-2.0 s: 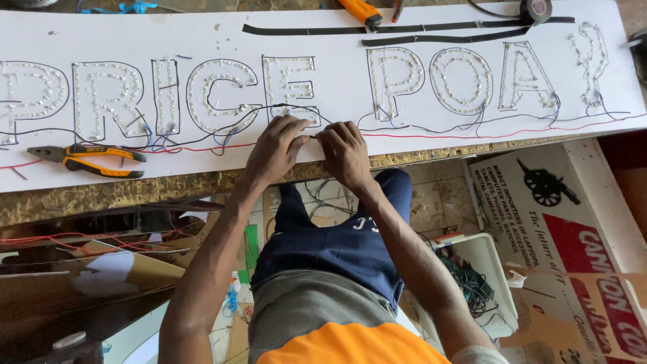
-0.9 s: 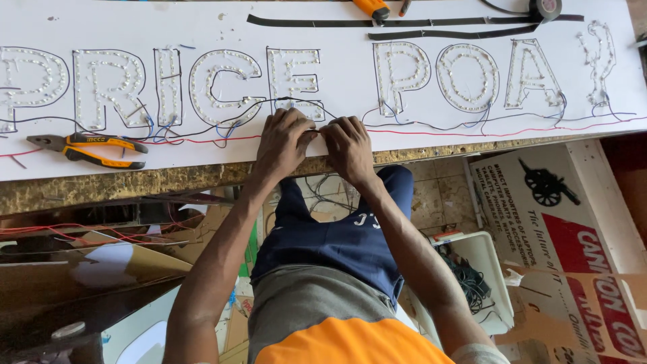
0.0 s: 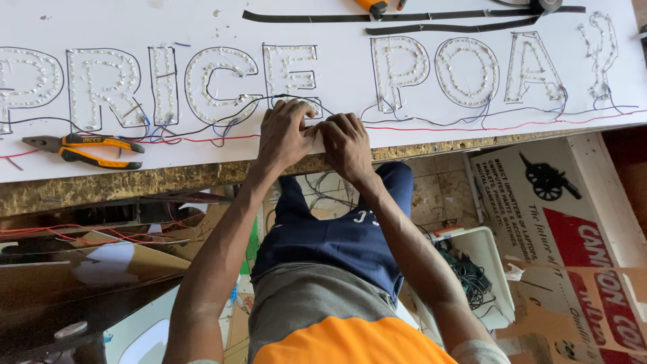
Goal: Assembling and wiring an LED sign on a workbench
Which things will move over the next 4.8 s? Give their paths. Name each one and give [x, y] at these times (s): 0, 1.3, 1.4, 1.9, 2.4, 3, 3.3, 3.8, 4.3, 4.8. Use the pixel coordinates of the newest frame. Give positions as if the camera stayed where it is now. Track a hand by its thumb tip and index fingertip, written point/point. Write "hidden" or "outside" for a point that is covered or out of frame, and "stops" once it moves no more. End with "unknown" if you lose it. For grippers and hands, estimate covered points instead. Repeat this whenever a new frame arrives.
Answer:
short piece of black electrical tape: [269, 18] [269, 18] [252, 19] [260, 10] outside [311, 62] [312, 80] [312, 112] [362, 127] [385, 135]
long thin red wire: [314, 126] [311, 133] [311, 133] [311, 133] [311, 133] [311, 133] [311, 133] [311, 133] [311, 133] [366, 125]
left hand: [314, 130]/[310, 123] [245, 25]/[240, 9] [246, 25]/[240, 9] [244, 30]/[236, 7] [241, 25]/[238, 7] [308, 64]/[310, 44] [327, 107]/[329, 92] [312, 106]/[305, 109] [307, 119]/[307, 123] [361, 128]/[359, 130]
right hand: [324, 128]/[318, 129] [268, 46]/[257, 31] [265, 25]/[250, 6] [251, 20]/[247, 18] outside [314, 61]/[317, 36] [321, 101]/[319, 70] [307, 132]/[301, 101] [364, 128]/[354, 133] [387, 140]/[379, 138]

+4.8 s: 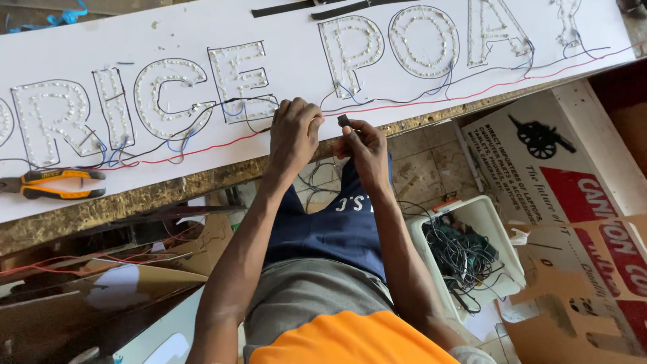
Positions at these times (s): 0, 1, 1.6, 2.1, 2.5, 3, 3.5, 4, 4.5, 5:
short piece of black electrical tape: [344, 122] [333, 116] [323, 109] [316, 107] [316, 113] [313, 109] [306, 105] [311, 86] [320, 92] [327, 96]
long thin red wire: [326, 114] [317, 91] [316, 93] [311, 94] [314, 95] [317, 95] [312, 106] [317, 99] [321, 100] [326, 102]
left hand: [320, 119]/[318, 120] [313, 93]/[309, 92] [308, 94]/[313, 96] [308, 97]/[304, 89] [310, 99]/[313, 88] [309, 96]/[316, 92] [313, 103]/[315, 108] [309, 105]/[308, 103] [316, 102]/[315, 104] [315, 107]/[324, 102]
right hand: [346, 127]/[340, 126] [335, 106]/[329, 105] [323, 102]/[319, 99] [319, 104]/[316, 100] [319, 105]/[317, 101] [309, 114]/[308, 117] [306, 113]/[311, 118] [314, 69]/[306, 78] [318, 73]/[316, 82] [325, 77]/[320, 85]

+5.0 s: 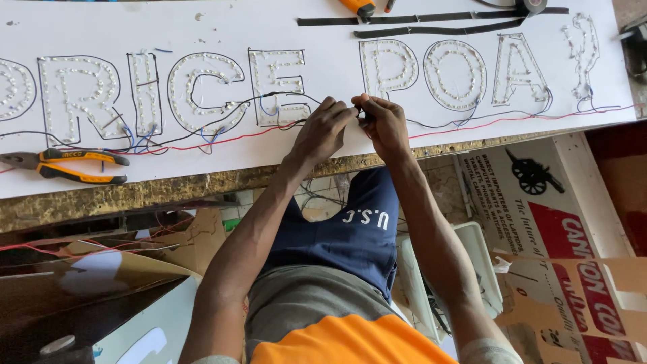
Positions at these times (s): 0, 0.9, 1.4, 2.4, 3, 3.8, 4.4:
short piece of black electrical tape: [362, 113] [354, 117] [352, 122] [343, 125] [347, 128] [352, 124] [364, 127]
right hand: [362, 95]/[354, 101] [367, 119]/[384, 85] [359, 141]/[352, 124] [355, 141]/[354, 133] [336, 133]/[349, 135] [361, 129]/[362, 133] [389, 138]/[382, 141]

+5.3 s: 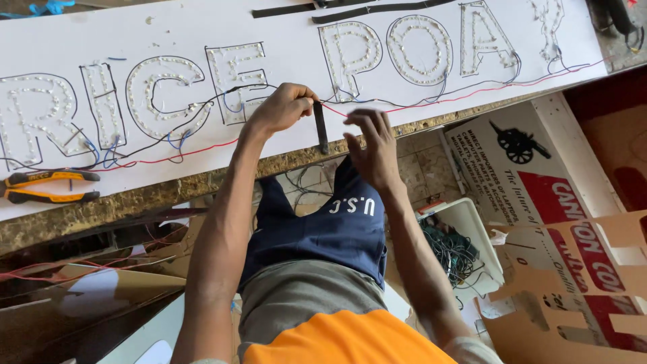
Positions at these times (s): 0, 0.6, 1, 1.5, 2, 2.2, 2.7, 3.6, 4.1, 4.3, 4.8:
short piece of black electrical tape: [320, 126] [323, 106] [325, 95] [330, 93] [330, 96] [320, 124] [319, 105] [327, 100] [324, 127] [323, 123] [328, 100]
long thin red wire: [321, 103] [318, 111] [320, 105] [328, 106] [330, 113] [325, 114] [319, 105] [332, 115] [326, 114] [325, 106] [328, 115]
left hand: [310, 102]/[316, 110] [311, 112]/[319, 117] [313, 109]/[323, 100] [320, 109]/[326, 107] [322, 113]/[326, 114] [314, 107]/[326, 116] [318, 107]/[326, 118] [327, 118]/[329, 114] [316, 108]/[327, 114] [320, 106]/[331, 111] [321, 116]/[316, 128]
right hand: [345, 131]/[345, 122] [333, 101]/[330, 99] [327, 88]/[327, 96] [336, 79]/[333, 85] [339, 118]/[341, 70] [332, 139]/[320, 91] [324, 110]/[318, 112] [342, 85]/[351, 70] [335, 124]/[325, 85] [324, 114]/[324, 102] [332, 93]/[334, 95]

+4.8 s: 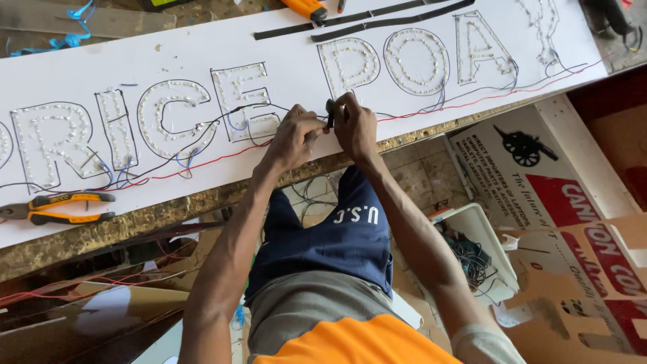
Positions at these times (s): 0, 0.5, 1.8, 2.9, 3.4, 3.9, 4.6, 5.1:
short piece of black electrical tape: [330, 113] [332, 111] [331, 115] [332, 137] [328, 135] [320, 113] [327, 132] [322, 121]
left hand: [324, 129]/[319, 141] [328, 127]/[329, 124] [323, 126]/[322, 135] [323, 132]/[326, 128] [331, 132]/[334, 132] [327, 114]/[332, 117] [322, 128]/[330, 120] [321, 122]/[324, 123]
right hand: [333, 106]/[335, 107] [335, 105]/[336, 100] [332, 112]/[329, 112] [339, 136]/[329, 107] [341, 133]/[339, 115] [329, 128]/[322, 126] [338, 127]/[326, 131] [331, 128]/[328, 130]

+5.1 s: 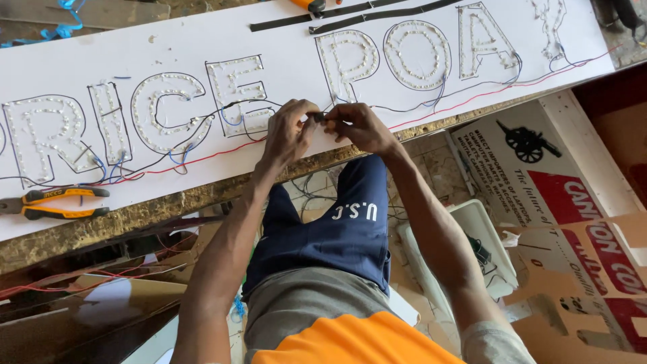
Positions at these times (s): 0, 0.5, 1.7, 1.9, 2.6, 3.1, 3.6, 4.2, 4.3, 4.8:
short piece of black electrical tape: [317, 117] [316, 113] [324, 117] [322, 117] [316, 116] [320, 118] [324, 114] [332, 118] stops
long thin red wire: [321, 118] [316, 116] [324, 118] [323, 119] [318, 117] [326, 117] [324, 115] [332, 119] stops
left hand: [317, 118]/[320, 119] [316, 111]/[319, 114] [321, 120]/[324, 121] [323, 113]/[325, 120] [316, 125]/[327, 92] [318, 119]/[324, 121] [314, 119]/[316, 123] [326, 124]/[327, 125] stops
right hand: [327, 125]/[323, 127] [317, 120]/[316, 114] [328, 121]/[329, 131] [331, 126]/[328, 129] [325, 120]/[326, 124] [329, 123]/[329, 109] [321, 114]/[327, 118] [333, 117]/[329, 121] [341, 119]/[335, 116] [340, 124]/[336, 122]

